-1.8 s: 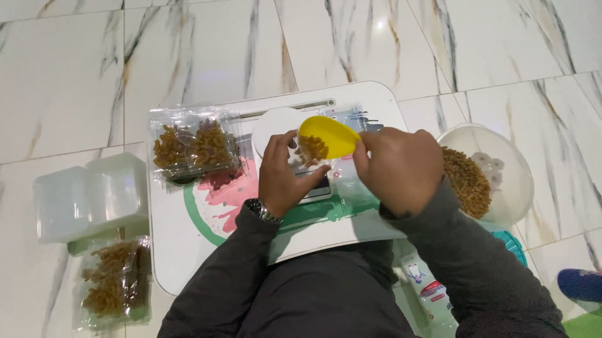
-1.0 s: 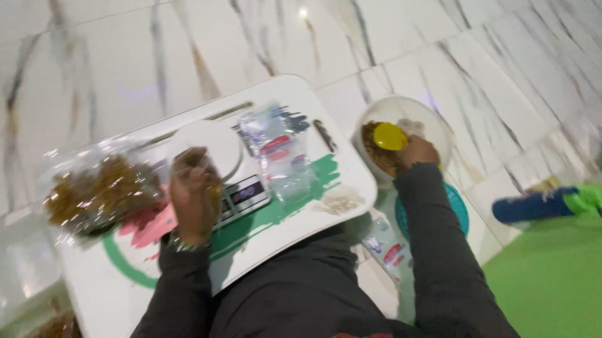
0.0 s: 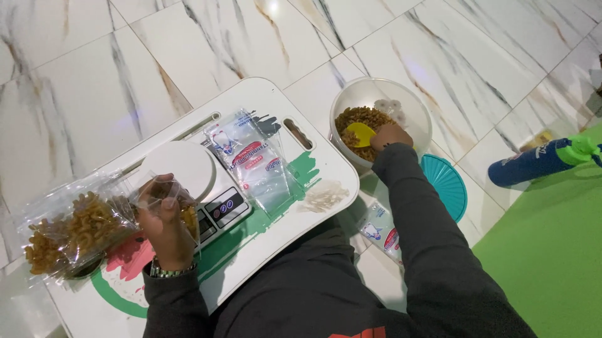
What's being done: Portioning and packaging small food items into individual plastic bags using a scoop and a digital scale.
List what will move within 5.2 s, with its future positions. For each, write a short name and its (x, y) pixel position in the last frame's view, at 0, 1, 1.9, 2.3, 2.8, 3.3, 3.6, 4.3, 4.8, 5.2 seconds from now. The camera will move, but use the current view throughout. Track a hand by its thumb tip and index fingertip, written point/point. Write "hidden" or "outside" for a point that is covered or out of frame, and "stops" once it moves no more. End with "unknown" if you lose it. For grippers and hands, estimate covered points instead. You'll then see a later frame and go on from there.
yellow plastic scoop: (361, 134) (358, 110) (194, 151) (358, 101) (358, 139) (356, 130) (366, 112) (202, 157) (148, 163) (169, 148)
clear plastic bag of pasta snacks: (174, 207) (188, 209) (175, 207) (157, 223) (159, 212) (158, 213) (154, 212) (165, 207) (153, 208) (159, 212)
left hand: (170, 193)/(168, 174) (225, 208)/(180, 178) (213, 193)/(157, 174) (135, 201)/(154, 171) (151, 202)/(137, 176) (150, 202)/(134, 180) (160, 199)/(140, 177) (211, 191)/(150, 175) (194, 183)/(135, 178) (186, 201)/(163, 178)
right hand: (378, 136)/(381, 140) (385, 114)/(389, 110) (241, 147)/(220, 129) (376, 111)/(383, 102) (334, 130)/(343, 119) (371, 132)/(372, 134) (388, 113)/(391, 116) (232, 146)/(236, 139) (181, 183)/(175, 145) (187, 174)/(183, 157)

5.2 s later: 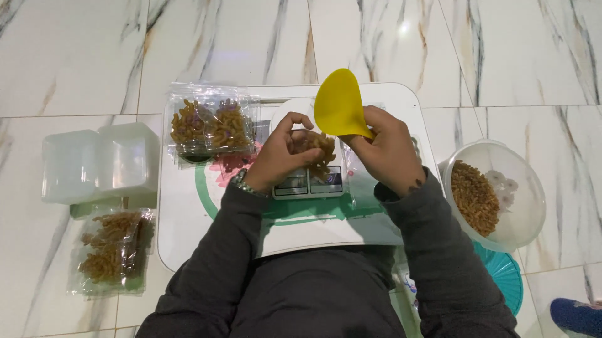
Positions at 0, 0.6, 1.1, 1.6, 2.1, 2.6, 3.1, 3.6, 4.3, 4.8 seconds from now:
yellow plastic scoop: (340, 106) (353, 98) (353, 84) (514, 118) (511, 159) (501, 160) (496, 162) (494, 162) (470, 152) (363, 195)
clear plastic bag of pasta snacks: (315, 152) (314, 144) (308, 125) (309, 124) (309, 124) (309, 124) (324, 129) (295, 122) (311, 131) (335, 186)
left hand: (321, 155)/(311, 126) (320, 149)/(307, 117) (235, 110)/(248, 107) (220, 118)/(240, 114) (226, 121)/(244, 118) (327, 146)/(302, 101) (318, 147)/(312, 109) (288, 133)/(297, 95) (319, 146)/(324, 121) (346, 201)/(352, 159)
right hand: (340, 135)/(343, 119) (346, 124)/(350, 121) (349, 113)/(348, 111) (488, 131)/(497, 125) (500, 176)/(509, 179) (493, 178)/(503, 180) (491, 182)/(498, 183) (489, 181)/(497, 181) (481, 176)/(491, 158) (388, 202)/(382, 189)

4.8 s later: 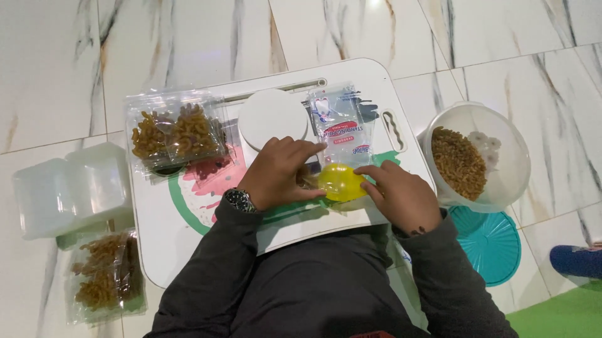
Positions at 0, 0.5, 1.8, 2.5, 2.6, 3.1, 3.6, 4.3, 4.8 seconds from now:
yellow plastic scoop: (342, 182) (341, 186) (336, 194) (336, 194) (336, 194) (363, 174) (473, 160) (460, 170) (460, 170)
clear plastic bag of pasta snacks: (310, 178) (317, 184) (312, 186) (312, 185) (312, 184) (252, 143) (266, 137) (271, 133) (270, 132)
left hand: (324, 192)/(323, 148) (318, 197)/(319, 174) (316, 198)/(317, 168) (316, 195)/(322, 157) (315, 194)/(321, 155) (214, 127)/(244, 95) (234, 130)/(250, 94) (281, 139)/(253, 102) (293, 136)/(269, 99)
right hand: (368, 185)/(361, 173) (363, 188)/(358, 174) (358, 193)/(351, 182) (358, 194)/(351, 181) (358, 194)/(351, 182) (387, 177)/(380, 161) (492, 164)/(492, 169) (348, 229)/(346, 209) (343, 231)/(345, 225)

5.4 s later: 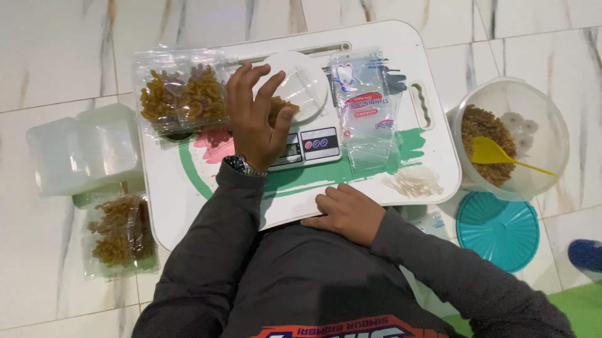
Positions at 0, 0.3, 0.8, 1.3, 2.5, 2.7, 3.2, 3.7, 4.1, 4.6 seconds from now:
clear plastic bag of pasta snacks: (284, 105) (266, 107) (266, 107) (266, 107) (266, 107) (266, 107) (266, 107) (256, 93) (268, 118) (290, 168)
left hand: (293, 105)/(285, 76) (234, 109)/(243, 73) (223, 118)/(234, 77) (241, 99)/(240, 81) (173, 119)/(185, 82) (187, 120)/(203, 87) (298, 108)/(284, 79) (282, 99)/(287, 88) (282, 97)/(306, 87) (325, 141)/(326, 127)
right hand: (323, 222)/(305, 218) (324, 220)/(315, 217) (438, 150)/(434, 155) (494, 138)/(489, 132) (425, 124)/(429, 117) (424, 125)/(435, 114) (420, 130)/(421, 118) (418, 130)/(420, 119) (363, 128)/(370, 100) (350, 106)/(342, 122)

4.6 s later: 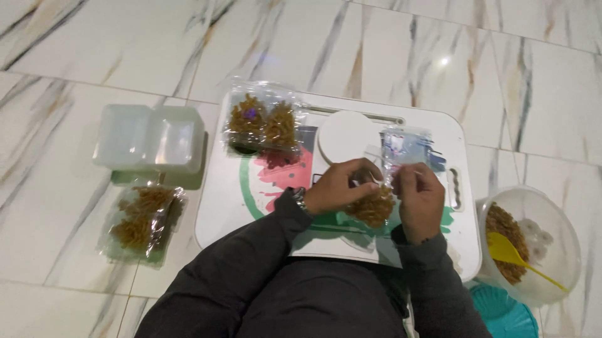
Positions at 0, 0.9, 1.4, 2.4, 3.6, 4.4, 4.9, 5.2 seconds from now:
clear plastic bag of pasta snacks: (373, 202) (352, 179) (292, 127) hidden hidden hidden hidden hidden
stack of filled snack bags: (263, 122) (263, 122) (268, 121) (221, 138) (47, 309) (72, 297) (11, 287) (11, 287)
clear plastic bag of pasta snacks: (134, 235) (134, 235) (134, 235) (134, 235) (134, 235) (134, 235) (161, 224) (152, 225)
left hand: (374, 188)/(377, 177) (350, 152)/(345, 141) (256, 96)/(242, 91) (234, 130)/(188, 102) (117, 286)/(91, 293) (127, 282)/(106, 300) (122, 219)/(118, 207) (117, 218)/(119, 214)
right hand: (408, 165)/(394, 176) (362, 188)/(365, 177) (296, 125)/(305, 109) (249, 147)/(278, 111) (151, 265)/(134, 254) (193, 179)/(189, 170) (187, 172)/(185, 167) (187, 171)/(183, 166)

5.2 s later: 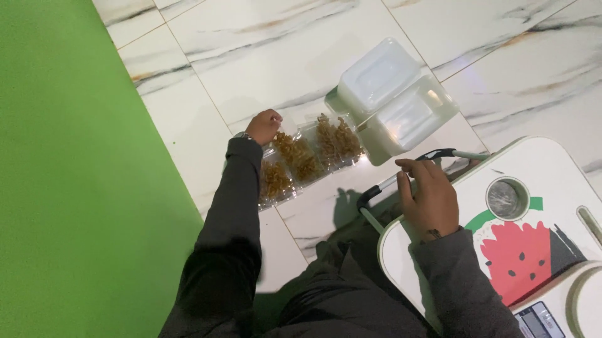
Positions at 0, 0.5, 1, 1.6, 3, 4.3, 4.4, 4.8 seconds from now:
clear plastic bag of pasta snacks: (297, 154) (295, 156) (300, 158) (303, 161) (308, 182) stops
left hand: (278, 123)/(280, 120) (278, 142)/(281, 142) (285, 139)/(288, 142) (295, 137)/(297, 126) (323, 130)/(319, 126) (327, 128)/(321, 132) (327, 129)/(322, 130) (320, 126)/(319, 121)
right hand: (402, 172)/(400, 163) (398, 175)/(397, 166) (402, 174)/(398, 167) (400, 176)/(398, 170) (335, 180)/(333, 157) (337, 172)/(341, 138) (336, 172)/(340, 138) (335, 174)/(333, 152)

